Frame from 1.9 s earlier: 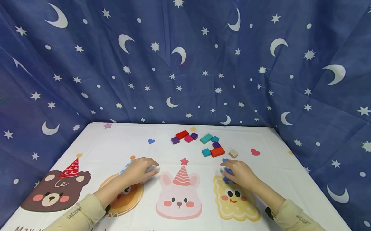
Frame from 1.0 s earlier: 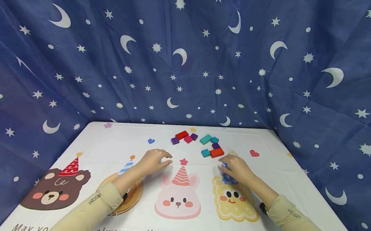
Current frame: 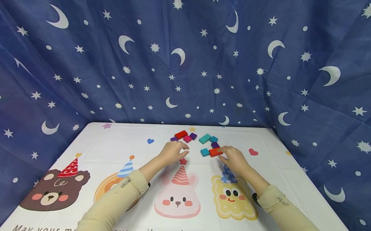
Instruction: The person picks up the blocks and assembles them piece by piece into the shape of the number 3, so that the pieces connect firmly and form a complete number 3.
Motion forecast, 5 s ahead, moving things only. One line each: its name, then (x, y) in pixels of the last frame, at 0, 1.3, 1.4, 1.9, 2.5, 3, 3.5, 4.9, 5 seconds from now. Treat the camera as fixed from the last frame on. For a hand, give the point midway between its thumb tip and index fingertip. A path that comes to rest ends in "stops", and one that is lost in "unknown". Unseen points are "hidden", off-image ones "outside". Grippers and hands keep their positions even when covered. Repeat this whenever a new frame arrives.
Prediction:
long turquoise block: (205, 139) (205, 139) (205, 139) (206, 139) (203, 140) (199, 141) (198, 140) (176, 150) (176, 152)
left hand: (188, 151) (201, 138) (202, 137) (206, 139) (203, 142) (199, 142) (197, 141) (176, 149) (175, 151)
right hand: (218, 154) (210, 149) (210, 149) (208, 151) (205, 150) (203, 153) stops

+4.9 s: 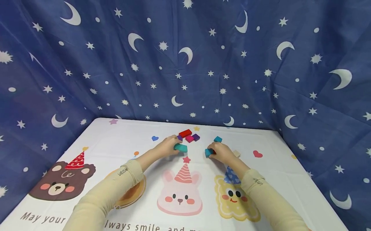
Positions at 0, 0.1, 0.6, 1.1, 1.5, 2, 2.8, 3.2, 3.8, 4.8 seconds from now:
long turquoise block: (181, 148) (181, 150) (180, 156) (178, 158) (176, 159) (176, 156) stops
small teal block: (208, 153) (208, 152) (205, 156) (203, 158) (198, 161) (193, 159) (190, 158) stops
left hand: (180, 147) (180, 149) (178, 156) stops
right hand: (208, 153) (208, 153) (205, 157) (202, 159) (197, 161) (192, 160) (189, 158) stops

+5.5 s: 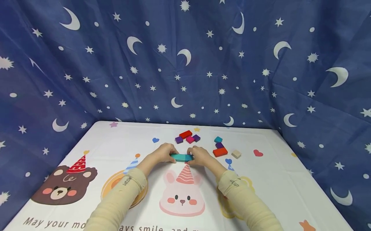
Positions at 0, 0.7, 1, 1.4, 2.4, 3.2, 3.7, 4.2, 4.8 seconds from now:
right hand: (188, 160) (188, 160) (189, 161) (191, 157) (193, 152) (202, 146) (205, 145) (209, 139) (214, 138)

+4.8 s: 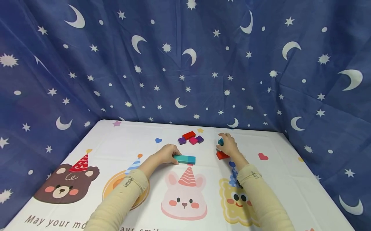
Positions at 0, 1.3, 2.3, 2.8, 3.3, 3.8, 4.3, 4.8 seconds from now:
small teal block: (221, 142) (217, 142) (214, 143) (211, 143) (206, 145) (203, 149) (198, 151) (198, 152)
right hand: (218, 140) (217, 141) (213, 142) (209, 143) (204, 145) (202, 149) (197, 152) (197, 153)

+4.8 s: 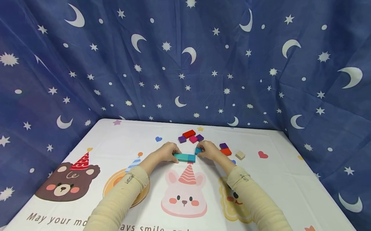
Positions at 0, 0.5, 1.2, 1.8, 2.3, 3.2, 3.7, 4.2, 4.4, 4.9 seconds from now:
right hand: (196, 152) (198, 153) (197, 153) (197, 153) (197, 153) (197, 150) (198, 149) (204, 147) (209, 146) (217, 145)

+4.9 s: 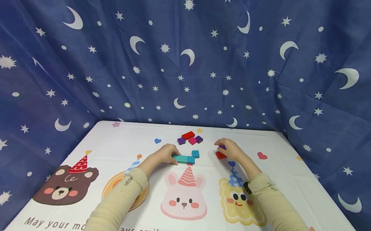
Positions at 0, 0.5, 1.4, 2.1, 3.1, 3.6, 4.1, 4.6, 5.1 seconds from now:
right hand: (216, 147) (225, 149) (235, 155) (239, 157) (240, 159) (239, 159) (241, 161) (238, 160) (233, 159)

